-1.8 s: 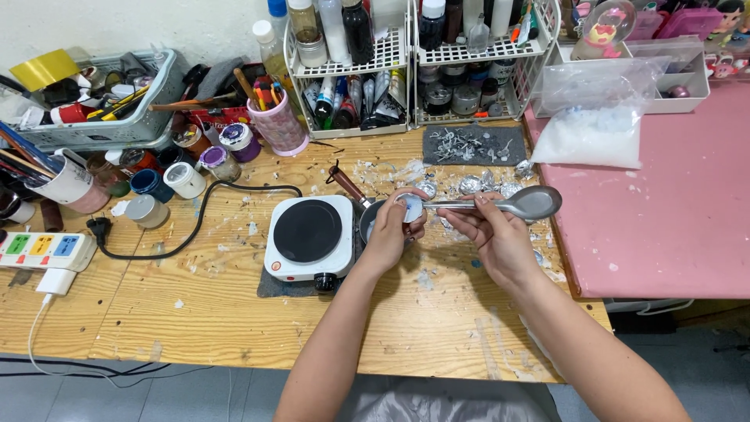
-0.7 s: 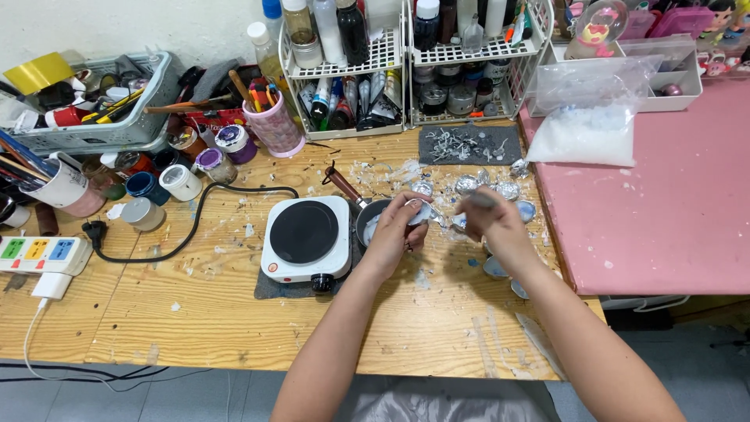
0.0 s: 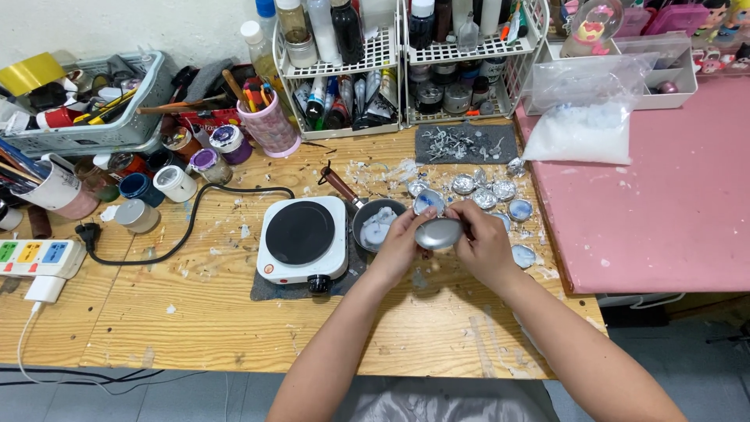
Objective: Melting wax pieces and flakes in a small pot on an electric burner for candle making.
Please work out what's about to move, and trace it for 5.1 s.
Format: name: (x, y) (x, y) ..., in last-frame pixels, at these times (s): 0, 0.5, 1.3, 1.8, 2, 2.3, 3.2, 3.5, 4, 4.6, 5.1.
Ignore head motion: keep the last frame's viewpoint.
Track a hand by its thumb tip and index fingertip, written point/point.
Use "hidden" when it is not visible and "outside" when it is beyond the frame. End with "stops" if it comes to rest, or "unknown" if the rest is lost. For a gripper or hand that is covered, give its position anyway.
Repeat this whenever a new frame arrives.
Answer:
metal spoon: (439, 233) (464, 218) (446, 234) (440, 228) (441, 226) (443, 226) (505, 186) (501, 179) (490, 186) (489, 211) (490, 216)
foil tealight cup: (428, 204) (430, 212) (433, 206) (442, 205) (444, 204) (441, 208) (429, 211) (424, 199) (436, 204) (442, 211) (441, 211)
left hand: (429, 211)/(438, 218) (434, 215)/(428, 239) (437, 222)/(431, 191) (434, 227)/(438, 197) (439, 231)/(434, 204) (442, 231)/(430, 211) (428, 219)/(424, 214) (412, 204)/(419, 200) (424, 212)/(425, 203) (432, 214)/(428, 208) (427, 213)/(427, 209)
right hand: (455, 222)/(451, 211) (450, 221)/(447, 218) (450, 228)/(455, 221) (461, 226)/(450, 205) (461, 226)/(449, 206) (464, 223)/(450, 208) (494, 197)/(489, 205) (492, 185)/(486, 192) (471, 196)/(459, 187) (458, 220)/(462, 211) (456, 222)/(456, 214)

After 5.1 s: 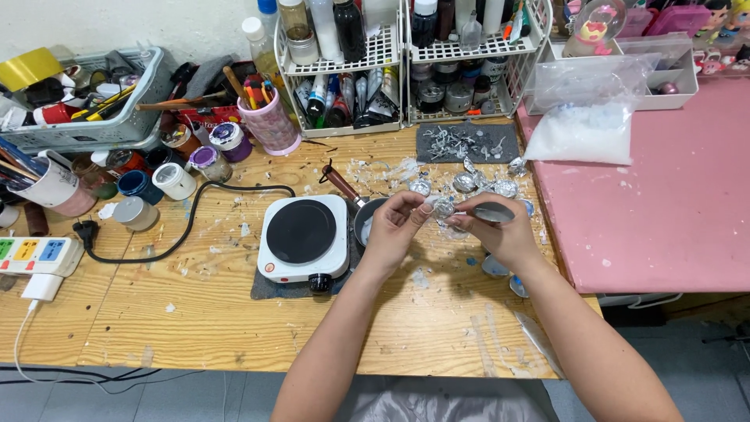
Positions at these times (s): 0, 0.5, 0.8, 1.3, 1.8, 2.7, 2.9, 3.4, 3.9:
metal spoon: (492, 213) (496, 230) (497, 203) (494, 195) (474, 205) stops
foil tealight cup: (443, 209) (445, 213) (451, 211) (450, 205) (440, 209) (437, 216) (429, 204) (379, 176) (392, 182)
pale blue wax disc: hidden hidden (451, 211) (450, 205) (441, 209) (439, 216) (432, 205) (434, 210) hidden
left hand: (429, 210)/(429, 206) (431, 214)/(426, 207) (436, 222)/(432, 216) (440, 227)/(422, 194) (428, 207)/(426, 202) (429, 215)/(431, 209) (421, 207)/(421, 199) (375, 187)/(372, 174) (385, 190)/(391, 184)
right hand: (458, 220)/(459, 212) (455, 225)/(463, 219) (460, 222)/(458, 193) (460, 205)/(461, 212) (450, 211)/(451, 221) (448, 215)/(446, 219) (445, 213)/(440, 218) (446, 215)/(444, 215) (444, 211)/(438, 200)

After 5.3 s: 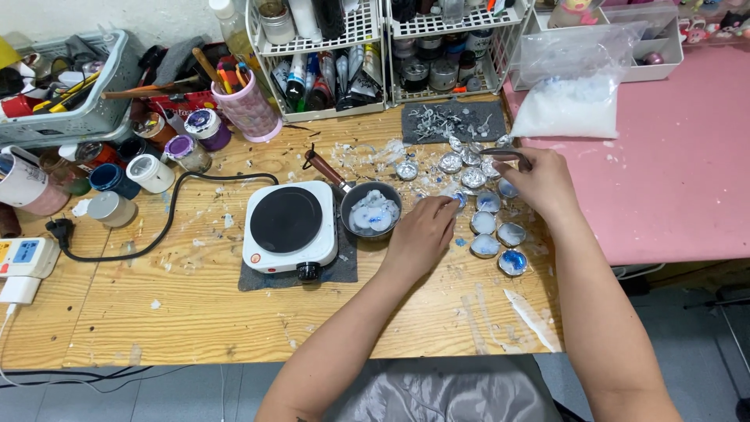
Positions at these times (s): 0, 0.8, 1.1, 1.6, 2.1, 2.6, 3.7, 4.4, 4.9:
metal spoon: (504, 154) (473, 194) (477, 173) (471, 177) (471, 178) (474, 172) (473, 209) (441, 252) (485, 192)
foil tealight cup: (458, 200) (456, 205) (451, 196) (439, 193) (432, 191) (433, 193) (433, 201) (424, 208) (433, 193)
blue-stained wax disc: (458, 199) (457, 204) (452, 195) (440, 193) (432, 192) (434, 194) hidden hidden (432, 194)
left hand: (454, 222)/(454, 203) (444, 226)/(446, 212) (434, 204)/(429, 184) (425, 197)/(431, 192) (418, 196)/(423, 191) (415, 195)/(423, 192) (420, 198)/(425, 197) (403, 188)/(416, 190) (402, 185)/(417, 189)
right hand: (496, 167)/(502, 158) (468, 214)/(469, 200) (469, 198)/(469, 190) (448, 199)/(451, 188) (445, 190)/(442, 189) (445, 188)/(447, 194) (450, 209)/(443, 195) (439, 218)/(426, 203) (448, 194)/(448, 198)

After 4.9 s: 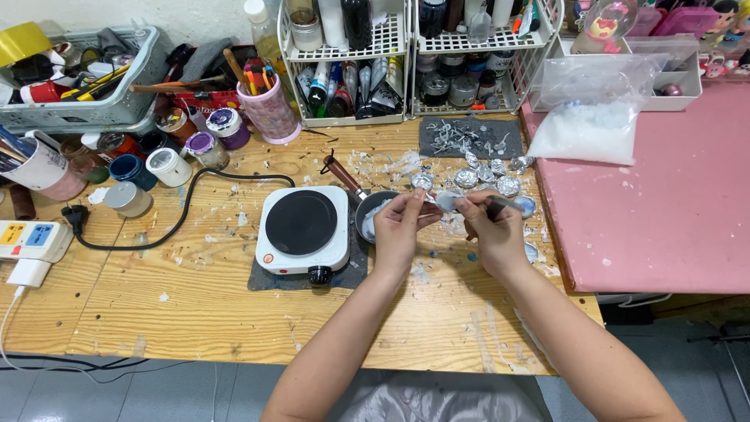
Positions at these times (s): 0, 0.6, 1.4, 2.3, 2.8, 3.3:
metal spoon: (499, 204) (481, 202) (511, 177) (440, 170) (493, 194) (499, 181)
foil tealight cup: (448, 202) (443, 199) (445, 213) (459, 208) (466, 206) (480, 195)
blue-stained wax disc: (449, 202) (444, 198) (461, 195) (392, 226) stops
left hand: (418, 192)/(432, 197) (430, 201)/(431, 194) (434, 207)/(436, 208) (462, 230)/(460, 226) (458, 224)/(458, 209) (442, 245)/(435, 231)
right hand: (462, 204)/(462, 208) (454, 204)/(449, 207) (475, 194)/(473, 186) (434, 185)/(429, 178) (481, 211)/(477, 197) (487, 190)/(495, 180)

